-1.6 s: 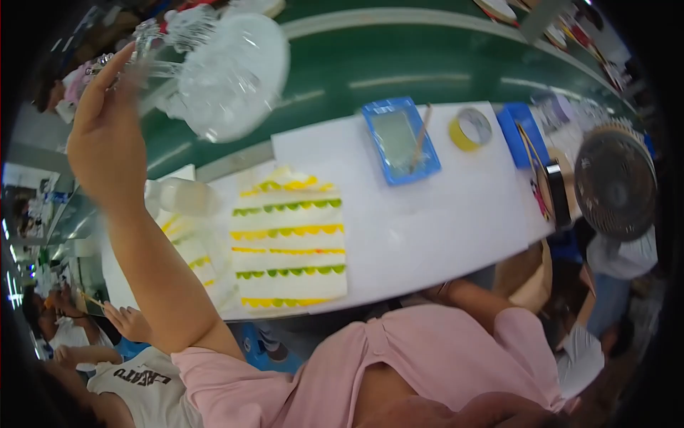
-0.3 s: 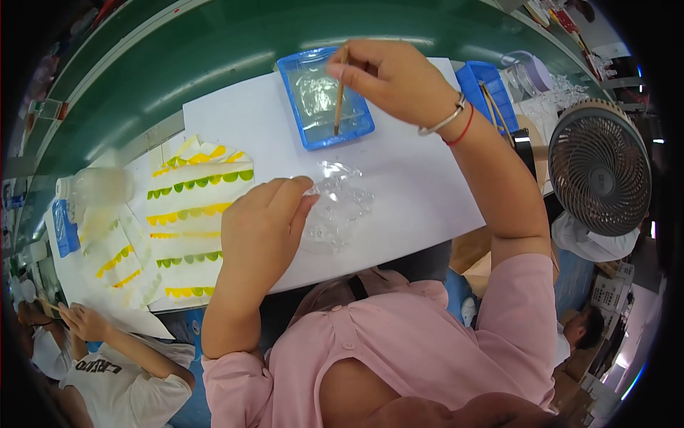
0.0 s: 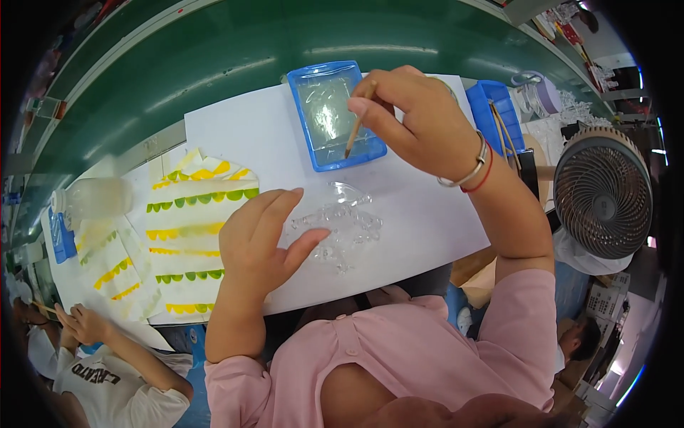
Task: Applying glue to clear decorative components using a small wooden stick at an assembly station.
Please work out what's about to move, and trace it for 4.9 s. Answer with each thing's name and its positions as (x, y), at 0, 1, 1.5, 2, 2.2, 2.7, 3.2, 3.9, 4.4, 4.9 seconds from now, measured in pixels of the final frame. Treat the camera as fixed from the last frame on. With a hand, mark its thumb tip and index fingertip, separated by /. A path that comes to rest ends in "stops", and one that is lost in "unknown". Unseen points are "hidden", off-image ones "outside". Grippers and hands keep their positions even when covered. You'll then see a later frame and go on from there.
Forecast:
clear ornament with cross on round base: (338, 225) (330, 213) (323, 225) (332, 223) (334, 222) (333, 221) (326, 224) (321, 231) stops
thin wooden glue stick: (359, 120) (387, 132) (449, 168) (418, 274) (408, 274) (381, 266) (365, 266) (294, 292) (299, 291) (288, 294)
left hand: (319, 223)/(298, 195) (313, 215)/(307, 201) (311, 214)/(304, 188) (301, 215)/(292, 185) (299, 218)/(284, 188) (301, 217)/(291, 196) (309, 210)/(305, 196) (319, 207)/(313, 195) (322, 208)/(315, 194) (316, 204)/(315, 179)
right hand: (356, 110)/(360, 109) (423, 135)/(411, 130) (507, 171)/(499, 154) (439, 288)/(436, 276) (422, 290)/(419, 278) (399, 289)/(403, 284) (385, 270)/(386, 261) (355, 260)/(344, 259) (352, 287)/(342, 292) (336, 266)/(331, 268)

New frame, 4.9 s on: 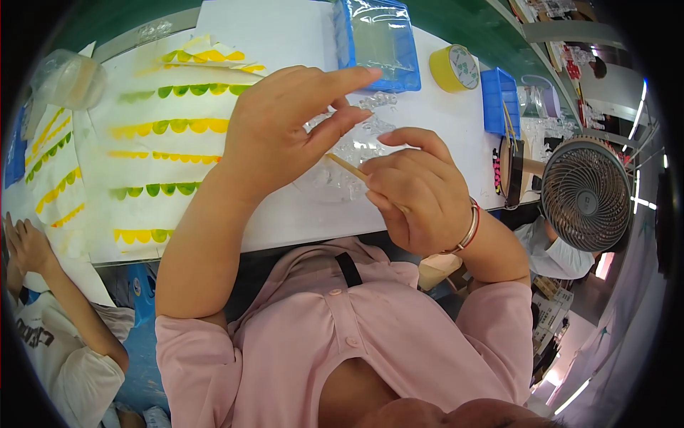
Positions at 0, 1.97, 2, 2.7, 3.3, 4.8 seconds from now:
clear ornament with cross on round base: (351, 144) (369, 138) (371, 136) (373, 133) (365, 133) (341, 150)
thin wooden glue stick: (363, 178) (392, 176) (390, 173) (420, 170) (422, 151) (435, 194)
left hand: (352, 112)/(375, 76) (334, 118)/(367, 87) (334, 118)/(368, 87) (342, 124)/(368, 86) (332, 123)/(356, 88) (301, 126)/(306, 90)
right hand: (368, 184)/(371, 180) (414, 197)/(420, 197) (411, 197)/(417, 198) (422, 181)/(433, 173) (425, 166)/(430, 145) (449, 211)/(456, 210)

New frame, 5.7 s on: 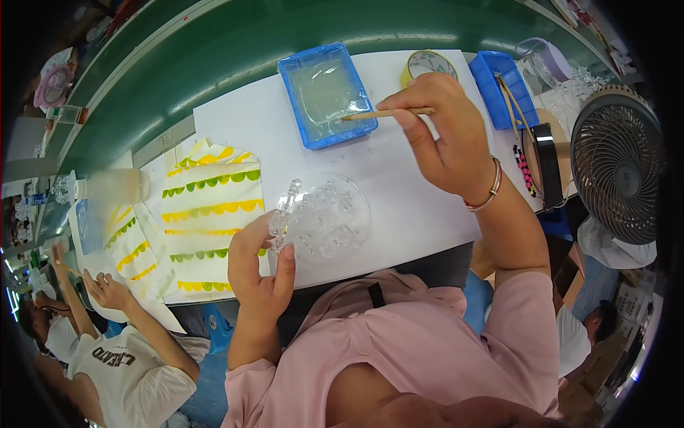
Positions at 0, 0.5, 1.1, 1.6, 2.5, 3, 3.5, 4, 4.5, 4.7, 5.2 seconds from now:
clear ornament with cross on round base: (317, 216) (313, 216) (311, 216) (312, 215) (320, 217) (322, 218) (319, 220) (323, 234) (326, 236) (327, 237) (318, 225)
thin wooden glue stick: (387, 113) (444, 178) (415, 191) (411, 216) (407, 231) (413, 236) (413, 249) (411, 262) (412, 262) (414, 256) (402, 244)
left hand: (289, 243)/(272, 220) (273, 241)/(260, 226) (269, 241)/(254, 226) (268, 247)/(245, 228) (269, 232)/(247, 195) (273, 222)/(273, 197) (277, 223)/(270, 195) (286, 240)/(273, 210) (290, 241)/(277, 211) (294, 243)/(277, 212) (292, 232)/(269, 212)
right hand: (396, 115)/(391, 108) (472, 187)/(460, 174) (422, 197)/(416, 190) (421, 221)/(422, 219) (418, 237)/(418, 233) (427, 235)/(423, 234) (424, 247)/(419, 248) (425, 266)/(423, 267) (426, 266)/(423, 269) (427, 261)/(425, 262) (418, 250)/(415, 254)

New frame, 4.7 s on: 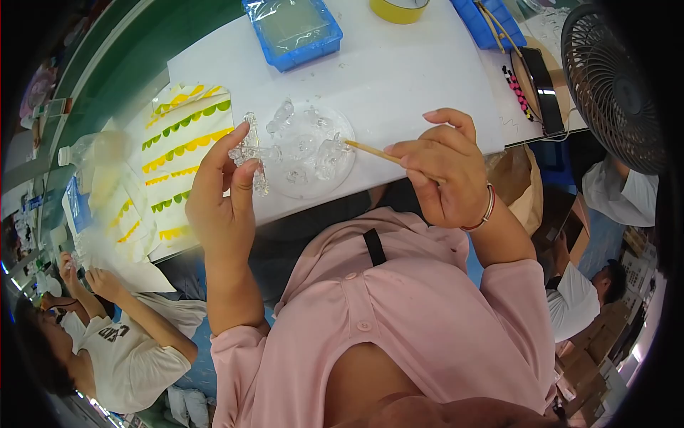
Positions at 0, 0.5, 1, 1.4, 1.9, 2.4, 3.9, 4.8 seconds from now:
clear ornament with cross on round base: (295, 150) (285, 140) (286, 139) (285, 138) (288, 141) (292, 141) (289, 138) (275, 134)
thin wooden glue stick: (393, 159) (379, 148) (380, 119) (369, 176) (363, 187) (391, 168) (390, 164) (358, 5)
left hand: (258, 158)/(240, 130) (257, 150)/(233, 132) (260, 151)/(236, 129) (259, 153)/(235, 130) (262, 159)/(237, 136) (267, 162)/(239, 143) (277, 165)/(247, 140) (266, 182)/(248, 162)
right hand: (411, 167)/(406, 166) (399, 156)/(394, 158) (396, 122)/(392, 122) (397, 192)/(392, 198) (388, 201)/(383, 199) (410, 178)/(411, 178) (417, 172)/(416, 172) outside

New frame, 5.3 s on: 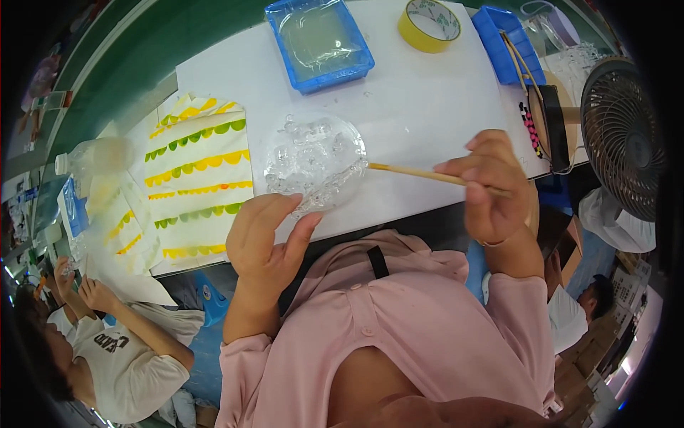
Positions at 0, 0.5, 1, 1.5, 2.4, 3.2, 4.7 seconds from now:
thin wooden glue stick: (438, 177) (409, 167) (417, 165) (387, 205) (404, 194) (407, 141) (389, 227)
left hand: (313, 211)/(296, 197) (306, 211)/(292, 203) (303, 213)/(289, 205) (308, 211)/(296, 205) (308, 213)/(296, 207) (298, 219)/(284, 212) (311, 218)/(304, 202)
right hand: (467, 183)/(470, 172) (417, 161)/(419, 159) (431, 165)/(435, 162) (402, 210)/(407, 209) (421, 199)/(426, 200) (413, 154)/(421, 146) (408, 236)/(412, 239)

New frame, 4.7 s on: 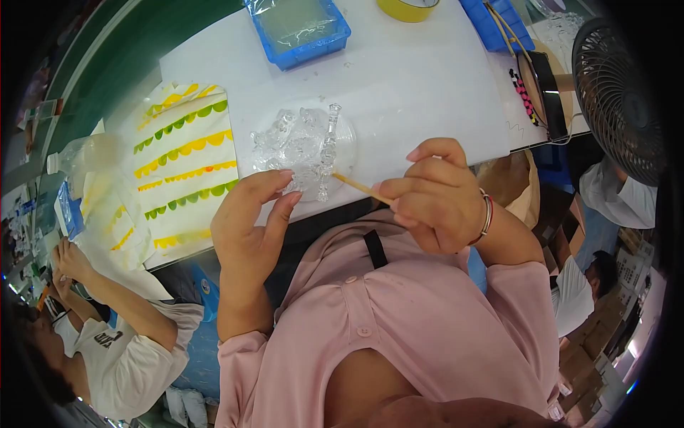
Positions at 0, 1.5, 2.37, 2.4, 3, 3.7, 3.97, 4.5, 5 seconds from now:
clear ornament with cross on round base: (305, 150) (308, 150) (327, 155) (325, 156) (322, 158) (321, 158) (321, 158) (320, 160) (295, 138)
thin wooden glue stick: (376, 195) (395, 195) (400, 192) (400, 185) (369, 211) (410, 169) (385, 201) (366, 219) (491, 148)
left hand: (295, 194)/(285, 176) (320, 197)/(304, 187) (304, 144)/(317, 101) (305, 143)/(321, 101) (314, 147)/(336, 116) (320, 147)/(338, 118) (321, 145)/(338, 117) (320, 146)/(337, 118) (258, 151)/(256, 131)
right hand: (398, 205)/(401, 207) (407, 200)/(415, 203) (424, 191)/(428, 196) (424, 193)/(428, 198) (392, 221)/(393, 222) (432, 172)/(433, 172) (409, 208)/(412, 210) (386, 226)/(388, 228) (555, 137)/(540, 132)

